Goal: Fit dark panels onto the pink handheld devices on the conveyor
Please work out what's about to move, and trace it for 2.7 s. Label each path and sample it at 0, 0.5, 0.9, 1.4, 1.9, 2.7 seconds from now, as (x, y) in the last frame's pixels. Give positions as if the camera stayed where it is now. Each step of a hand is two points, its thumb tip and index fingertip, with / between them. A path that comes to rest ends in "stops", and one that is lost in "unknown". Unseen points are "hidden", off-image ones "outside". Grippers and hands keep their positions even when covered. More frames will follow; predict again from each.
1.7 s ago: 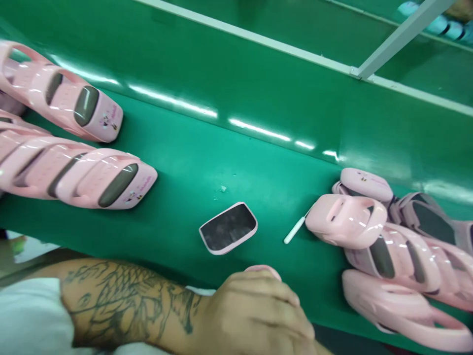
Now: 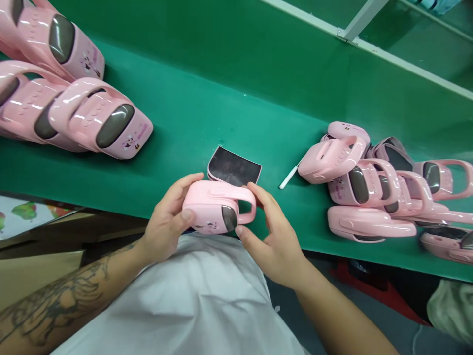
pink handheld speaker with handle: (217, 205) (209, 207) (220, 201) (222, 238) (223, 244) (251, 233)
pink printed cover with dark lining: (205, 220) (182, 214) (214, 223) (205, 259) hidden hidden
left hand: (191, 207)/(202, 177) (174, 177)/(204, 170) (218, 240)/(205, 163) (228, 279)/(236, 197) (231, 275)/(244, 204) (265, 246)/(267, 185)
right hand: (238, 226)/(247, 185) (204, 229)/(239, 180) (236, 228)/(264, 180) (216, 267)/(218, 200) (208, 278)/(219, 207) (262, 222)/(243, 203)

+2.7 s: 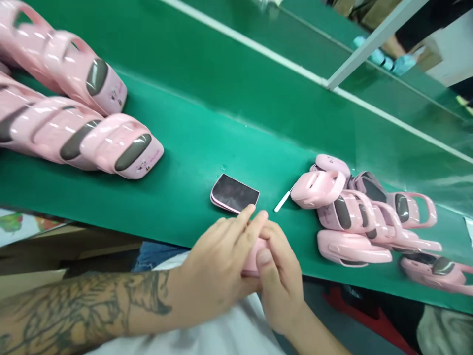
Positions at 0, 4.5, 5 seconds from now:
pink handheld speaker with handle: (253, 257) hidden (245, 245)

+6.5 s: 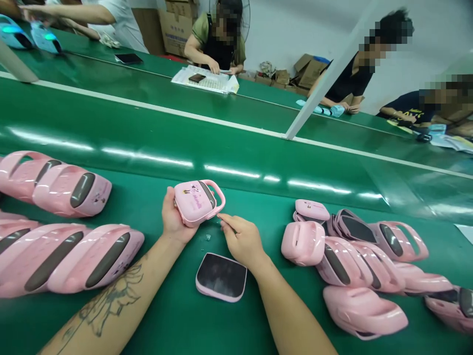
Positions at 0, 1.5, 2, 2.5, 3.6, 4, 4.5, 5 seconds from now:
pink handheld speaker with handle: (198, 202) hidden hidden hidden (195, 230) (203, 231) (203, 222) (205, 216)
pink printed cover with dark lining: (193, 201) hidden hidden (214, 177) (224, 190) (229, 192) (234, 182) (233, 182)
small white screwdriver: (220, 218) (220, 217) (224, 214) (255, 214) hidden hidden (229, 249) (229, 249)
right hand: (224, 223)/(214, 216) (224, 217)/(216, 216) (229, 213)/(223, 211) (248, 206)/(243, 203) (230, 189)/(225, 186) (236, 185)/(229, 190) (242, 177)/(236, 172) (243, 181)/(241, 166)

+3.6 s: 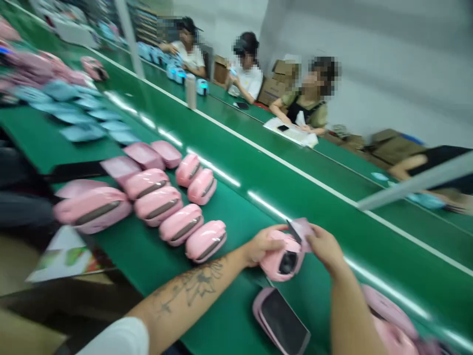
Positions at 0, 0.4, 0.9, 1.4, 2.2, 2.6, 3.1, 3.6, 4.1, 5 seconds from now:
pink handheld speaker with handle: (282, 257) (285, 263) (285, 254) (290, 249) (283, 251) (287, 260) (282, 247) (301, 251) (288, 247) (284, 244)
pink printed cover with dark lining: (301, 233) (306, 237) (314, 231) (314, 230) (309, 235) (311, 245) (323, 259) (321, 268) (303, 256) (301, 260)
left hand: (288, 250)/(292, 230) (296, 262)/(302, 236) (299, 262)/(299, 232) (300, 266)/(301, 232) (278, 219)/(299, 241) (287, 230)/(309, 252) (284, 229)/(275, 223) (309, 261)/(306, 238) (297, 245)/(292, 237) (297, 245)/(292, 235)
right hand: (304, 234)/(296, 228) (314, 234)/(302, 233) (323, 230)/(313, 220) (325, 234)/(321, 219) (319, 243)/(306, 230) (312, 254)/(308, 239) (319, 257)/(316, 247) (316, 265)/(311, 249) (307, 266)/(301, 245) (299, 268)/(296, 245)

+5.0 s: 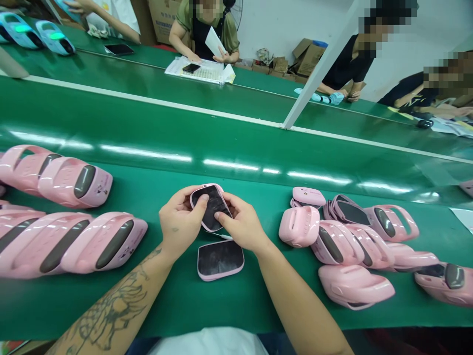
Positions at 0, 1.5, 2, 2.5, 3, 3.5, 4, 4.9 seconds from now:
pink handheld speaker with handle: (189, 202) (188, 194) (204, 205) (203, 202) (202, 200) (206, 206) (205, 208) (203, 205)
pink printed cover with dark lining: (211, 207) (223, 220) (260, 186) (245, 187) (235, 195) (225, 203) (222, 207) (219, 210)
left hand: (206, 195)/(202, 188) (217, 198)/(228, 184) (204, 211)/(189, 172) (205, 219)/(191, 186) (202, 206)/(198, 174) (207, 214)/(203, 179) (210, 221)/(206, 179) (219, 211)/(210, 181)
right hand: (216, 214)/(209, 195) (245, 189)/(208, 212) (281, 179)/(248, 177) (266, 180)/(242, 178) (240, 205)/(236, 178) (219, 221)/(225, 181) (214, 231)/(223, 184) (210, 235)/(218, 189)

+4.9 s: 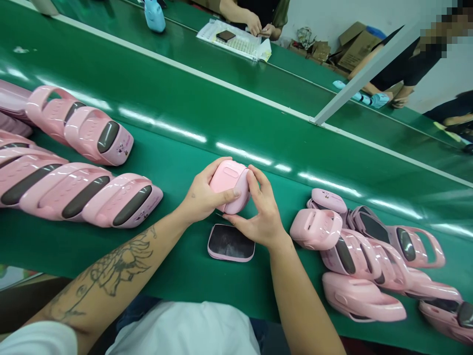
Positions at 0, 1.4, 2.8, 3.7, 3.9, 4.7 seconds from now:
pink handheld speaker with handle: (227, 183) (230, 186) (233, 189) (226, 190) stops
left hand: (241, 194)/(233, 161) (246, 200)/(234, 164) (244, 207)/(236, 165) (244, 203)/(231, 168) (243, 202)/(235, 167) (244, 200)/(235, 171)

